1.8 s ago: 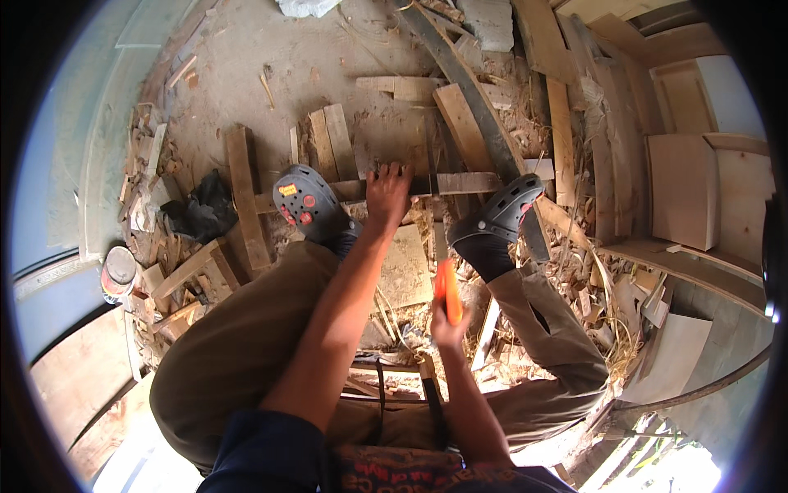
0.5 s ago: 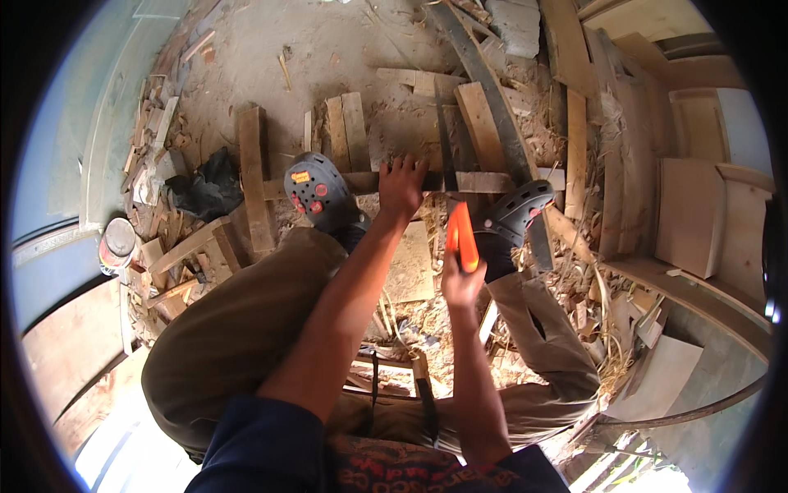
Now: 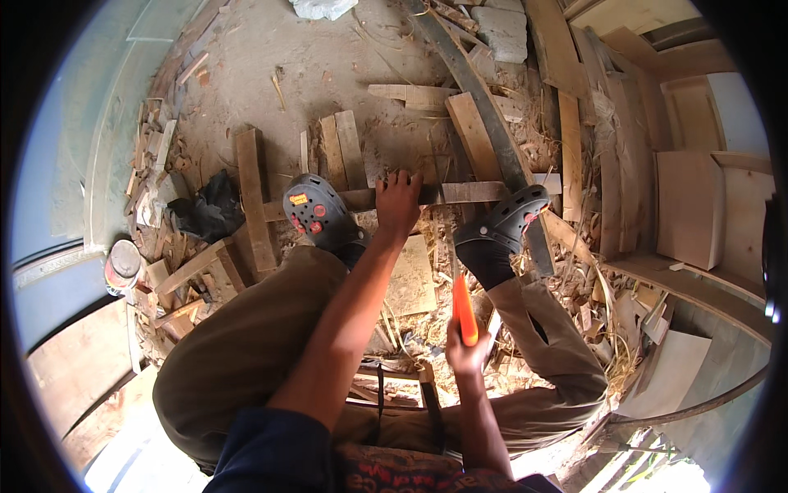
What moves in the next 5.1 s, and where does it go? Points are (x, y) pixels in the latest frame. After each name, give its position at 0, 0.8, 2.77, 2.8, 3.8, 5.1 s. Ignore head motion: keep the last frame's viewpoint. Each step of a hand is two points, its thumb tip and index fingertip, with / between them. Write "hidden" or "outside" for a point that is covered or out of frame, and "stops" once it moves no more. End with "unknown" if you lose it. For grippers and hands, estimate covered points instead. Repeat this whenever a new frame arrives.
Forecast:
hand saw with orange handle: (452, 246) (437, 264) (478, 202) (491, 209) (477, 315) (464, 316)
right hand: (452, 313)/(452, 312) (444, 336)/(445, 326) (467, 271)/(469, 270) (474, 279)/(476, 278) (458, 406)/(466, 398) (434, 411)/(441, 405)

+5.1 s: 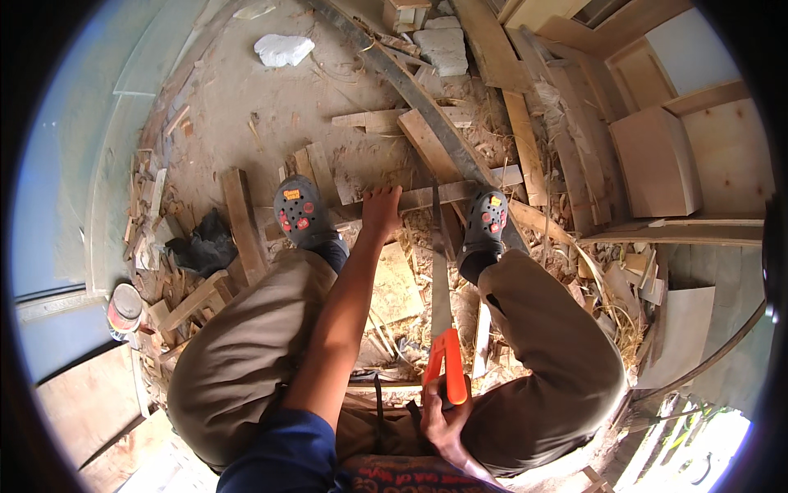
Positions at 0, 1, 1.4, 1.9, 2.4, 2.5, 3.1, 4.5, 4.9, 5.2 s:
hand saw with orange handle: (441, 296) (456, 273) (454, 265) (437, 214) (434, 199) (437, 237) (447, 252) (432, 220) (428, 209) (443, 236)
left hand: (400, 219)/(399, 191) (402, 188)/(388, 203) (403, 188)/(388, 203) (403, 186)/(389, 200) (399, 191)/(385, 206) (399, 193)/(386, 209) (400, 195)/(386, 211) (400, 193)/(384, 211) (399, 194)/(383, 210) (398, 192)/(384, 181)
right hand: (430, 392)/(437, 387) (470, 344)/(472, 354) (466, 323)/(466, 328) (451, 266)/(451, 271) (436, 261)/(440, 270) (447, 293)/(449, 300) (452, 300)/(453, 293) (438, 280)/(441, 283) (434, 269)/(438, 274) (444, 288)/(445, 284)

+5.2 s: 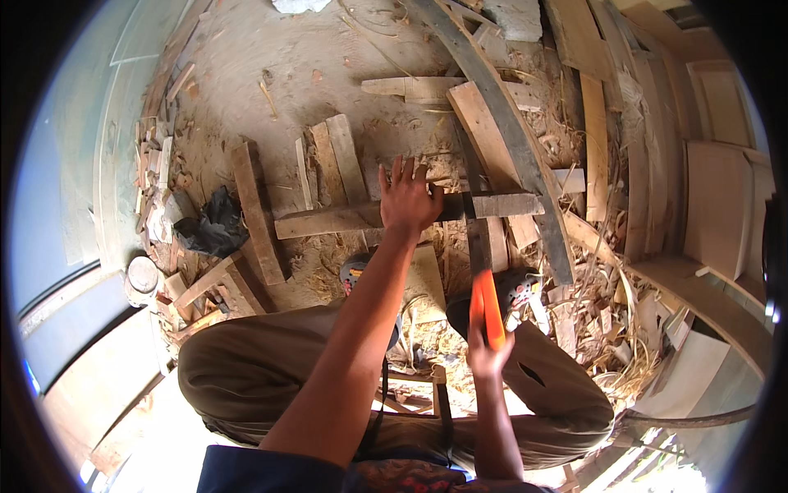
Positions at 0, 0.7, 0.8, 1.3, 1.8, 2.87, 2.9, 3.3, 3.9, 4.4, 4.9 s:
hand saw with orange handle: (480, 251) (479, 308) (480, 270) (474, 218) (468, 230) (468, 237) (471, 220) (470, 235) (473, 243) (476, 282) (476, 284)
left hand: (433, 185)/(418, 166) (431, 185)/(419, 179) (432, 186)/(420, 181) (430, 187)/(420, 182) (428, 189)/(418, 181) (431, 189)/(417, 181) (432, 189)/(419, 180) (431, 183)/(420, 175) (428, 186)/(420, 179) stops
right hand: (470, 314)/(472, 308) (473, 353)/(479, 339) (475, 330)/(477, 321) (472, 296)/(473, 286) (466, 304)/(468, 311) (463, 306)/(466, 309) (460, 291)/(464, 295) (468, 297)/(470, 294) (468, 309)/(467, 305) (470, 329)/(476, 317) (468, 337)/(476, 316)

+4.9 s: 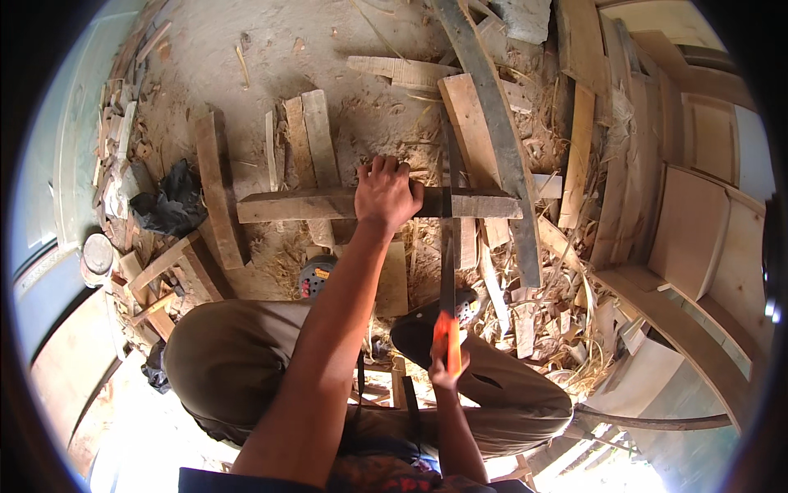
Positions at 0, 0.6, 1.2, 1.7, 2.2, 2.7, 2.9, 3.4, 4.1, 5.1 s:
hand saw with orange handle: (447, 281) (452, 211) (457, 306) (457, 272) (454, 225) (451, 231) (450, 310) (450, 259) (455, 310) (453, 227)
right hand: (435, 334)/(445, 314) (437, 282)/(438, 286) (452, 354)/(453, 356) (452, 338)/(451, 344) (442, 308)/(450, 305) (438, 303)/(440, 313) (445, 357)/(450, 345) (436, 328)/(442, 319) (450, 361)/(454, 350) (437, 310)/(440, 311)

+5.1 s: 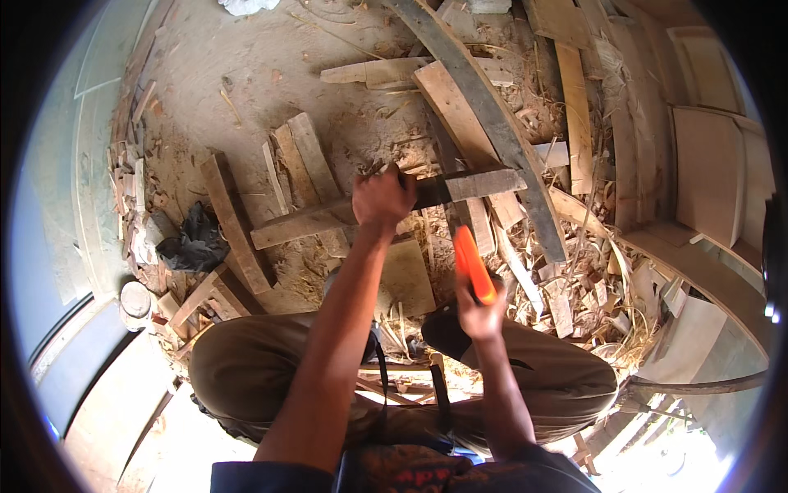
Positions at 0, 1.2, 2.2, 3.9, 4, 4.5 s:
hand saw with orange handle: (456, 216) (459, 248) (513, 257) (459, 277) (469, 302) (451, 222)
left hand: (405, 175)/(393, 180) (401, 170)/(389, 175) (411, 216)/(399, 168) (383, 173)/(381, 186) (383, 175)/(380, 186) (385, 168)/(382, 182)
right hand: (454, 302)/(458, 302) (465, 306)/(462, 306) (497, 342)/(495, 349) (470, 355)/(480, 349) (480, 360)/(486, 352) (452, 300)/(461, 290)

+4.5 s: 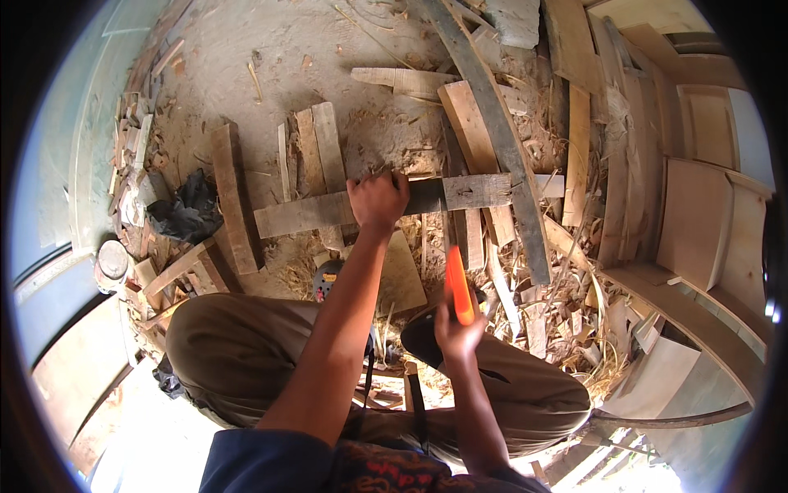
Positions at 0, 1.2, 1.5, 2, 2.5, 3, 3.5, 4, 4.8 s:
hand saw with orange handle: (449, 232) (453, 280) (445, 282) (457, 298) (456, 232) (444, 224) (444, 247) (443, 214) (519, 269)
left hand: (394, 171)/(387, 185) (390, 175)/(384, 190) (384, 173)/(376, 187) (389, 174)/(382, 186) (392, 174)/(387, 185) (387, 178)/(381, 186) (388, 175)/(380, 186) (386, 173)/(379, 184) (410, 211)/(390, 168)
right hand: (440, 306)/(450, 297) (452, 342)/(456, 343) (444, 357)/(451, 354) (463, 355)/(467, 348) (449, 309)/(454, 300) (440, 298)/(444, 294) (441, 328)/(446, 327) (441, 280)/(449, 273) (499, 346)/(498, 338)

